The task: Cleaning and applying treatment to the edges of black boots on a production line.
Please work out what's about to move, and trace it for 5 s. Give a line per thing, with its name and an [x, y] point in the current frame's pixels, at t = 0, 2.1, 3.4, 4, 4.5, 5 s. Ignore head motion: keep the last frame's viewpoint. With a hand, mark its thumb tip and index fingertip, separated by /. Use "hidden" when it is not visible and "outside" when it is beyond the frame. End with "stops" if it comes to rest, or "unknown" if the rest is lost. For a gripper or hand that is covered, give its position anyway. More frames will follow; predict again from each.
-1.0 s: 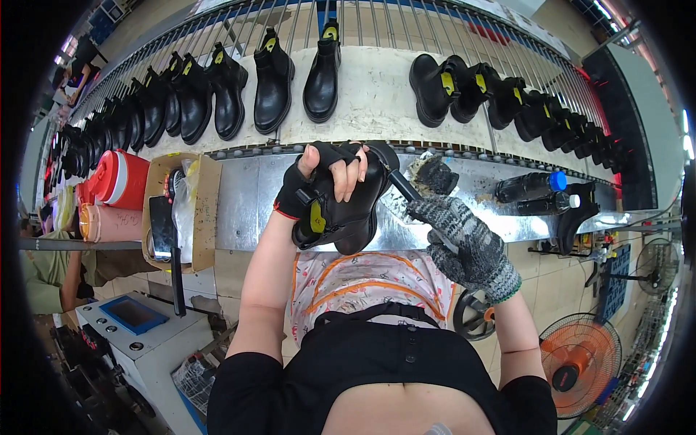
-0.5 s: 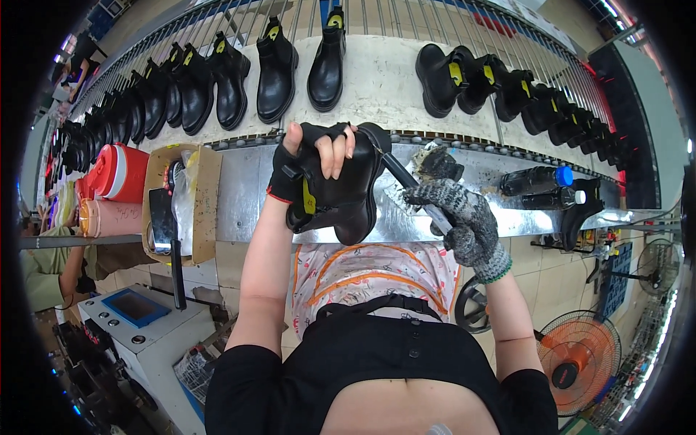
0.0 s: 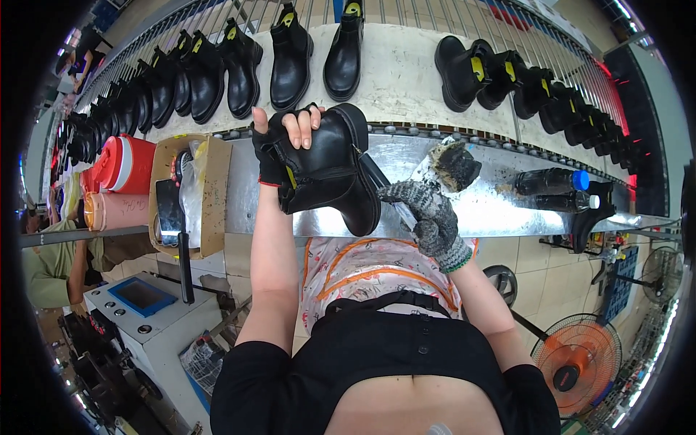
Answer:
black ankle boot with yellow insole: [328, 172] [351, 186] [381, 203] [395, 187] [393, 168] [425, 61]
black-tipped edge applicator tool: [388, 191] [436, 206] [441, 248] [460, 260] [497, 211] [451, 209]
left hand: [252, 107]/[289, 148] [324, 174]/[283, 165] [375, 237]/[363, 201] [382, 210]/[380, 191] [366, 183]/[375, 173] [425, 63]/[415, 57]
right hand: [412, 216]/[389, 194] [471, 199]/[438, 198] [451, 257]/[440, 245] [468, 285]/[462, 268] [478, 230]/[488, 202] [442, 213]/[443, 206]

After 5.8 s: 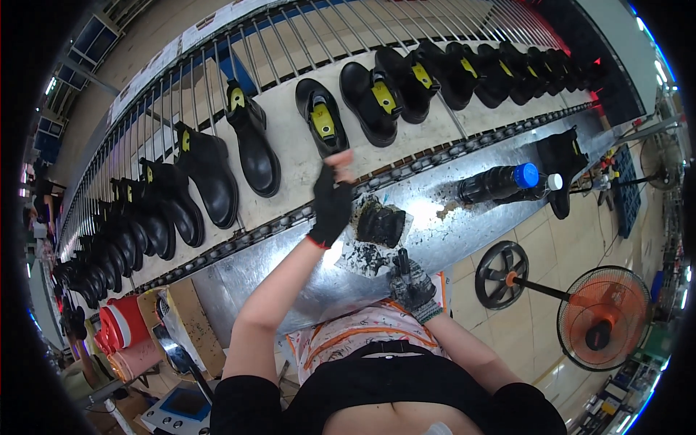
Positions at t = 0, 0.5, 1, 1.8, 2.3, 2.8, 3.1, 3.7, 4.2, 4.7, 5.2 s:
left hand: [348, 171]/[345, 157] [421, 155]/[404, 144] [423, 145]/[409, 136] [327, 218]/[332, 191] [335, 173]/[354, 149] [338, 188]/[336, 180] [340, 268]/[339, 238] [358, 189]/[358, 181] [367, 180]/[372, 173] [346, 280]/[347, 250] [269, 163]/[255, 158]

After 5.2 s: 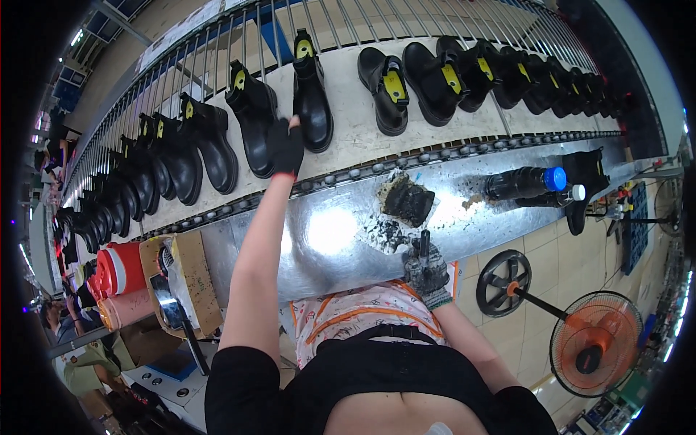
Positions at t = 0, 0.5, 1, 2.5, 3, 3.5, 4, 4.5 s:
black ankle boot with yellow insole: [312, 98] [305, 107] [283, 245] [213, 371] [210, 369] [199, 360] [210, 308] [222, 291]
black-tipped edge applicator tool: [424, 248] [427, 245] [430, 232] [355, 252] [353, 253] [336, 261] [310, 261] [331, 268]
left hand: [309, 122]/[295, 115] [324, 112]/[295, 96] [323, 258]/[291, 227] [210, 241]/[269, 270] [208, 242]/[267, 271] [204, 241]/[263, 269] [180, 232]/[223, 253] [175, 235]/[213, 249]
right hand: [410, 255]/[412, 241] [416, 249]/[415, 239] [419, 239]/[423, 227] [394, 283]/[352, 263] [388, 281]/[348, 260] [366, 293]/[347, 266] [333, 281]/[313, 265] [343, 283]/[329, 264]

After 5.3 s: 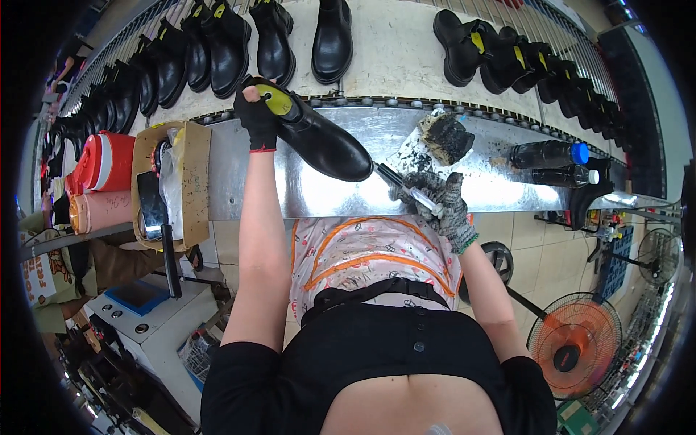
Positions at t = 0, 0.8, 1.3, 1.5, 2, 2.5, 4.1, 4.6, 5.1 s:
black ankle boot with yellow insole: [310, 133] [324, 157] [342, 176] [349, 177] [356, 183] [369, 174] [433, 36] stops
black ankle boot with yellow insole: [332, 39] [332, 39] [332, 39] [332, 39] [332, 39] [332, 39] [351, 30] [338, 63] [327, 154]
black-tipped edge applicator tool: [407, 189] [418, 183] [419, 184] [416, 196] [426, 218] [448, 237] [441, 187] [440, 179] [450, 192]
left hand: [234, 89]/[261, 83] [277, 136]/[243, 132] [321, 199]/[279, 176] [332, 216]/[311, 185] [347, 223]/[342, 196] [357, 201]/[355, 177] [367, 42]/[332, 28] [350, 64]/[315, 53] [312, 140]/[300, 120]
right hand: [446, 169]/[407, 178] [469, 173]/[420, 173] [449, 179]/[418, 176] [434, 194]/[413, 187] [432, 237]/[424, 211] [465, 264]/[449, 243] [432, 195]/[430, 189] [424, 189]/[430, 180] [450, 194]/[452, 176]

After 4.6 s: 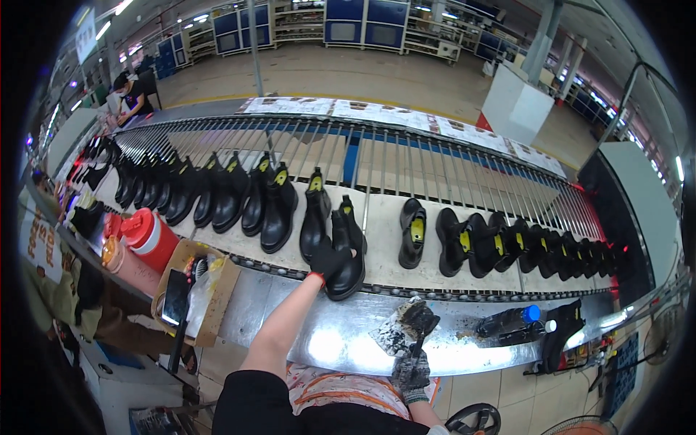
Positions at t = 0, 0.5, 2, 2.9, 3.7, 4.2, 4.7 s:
black ankle boot with yellow insole: [346, 250] [319, 322] [329, 335] [325, 326] [305, 307] [305, 304] [309, 303]
black-tipped edge applicator tool: [416, 350] [422, 361] [399, 341] [385, 337] [361, 349] [365, 356] [374, 357]
left hand: [354, 254]/[331, 237] [315, 307]/[309, 290] [290, 331]/[329, 333] [276, 309]/[319, 321] [239, 256]/[279, 276] [243, 247]/[276, 266] [268, 253]/[277, 253]
right hand: [401, 358]/[408, 351] [421, 362]/[425, 348] [410, 371]/[400, 346] [395, 366]/[389, 345] [375, 353]/[361, 350] [373, 364]/[365, 356] [412, 343]/[375, 349]

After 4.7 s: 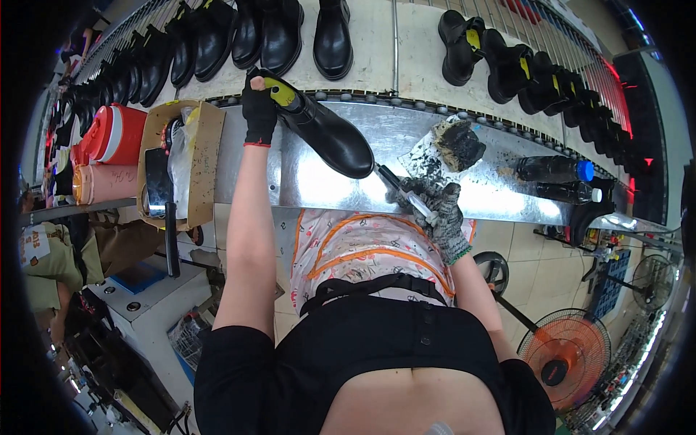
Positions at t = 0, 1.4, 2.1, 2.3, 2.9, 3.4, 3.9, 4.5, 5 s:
black ankle boot with yellow insole: [315, 128] [364, 174] [362, 181] [364, 179] [369, 170] [350, 183] [355, 168] [420, 43] [435, 47]
black-tipped edge applicator tool: [405, 192] [416, 191] [425, 224] [432, 234] [443, 248] [440, 211] [453, 186] [446, 188] [447, 180]
left hand: [253, 78]/[266, 77] [342, 222]/[317, 175] [347, 232]/[336, 198] [356, 229]/[343, 198] [356, 212]/[351, 193] [332, 228]/[335, 224] [329, 206]/[333, 191] [433, 49]/[405, 27] [101, 203]/[104, 178]
right hand: [452, 175]/[406, 182] [422, 201]/[414, 187] [433, 234]/[423, 214] [442, 242]/[428, 231] [453, 276]/[446, 256] [432, 221]/[445, 203] [439, 192]/[445, 183] [433, 196]/[437, 189] [431, 194]/[437, 187]

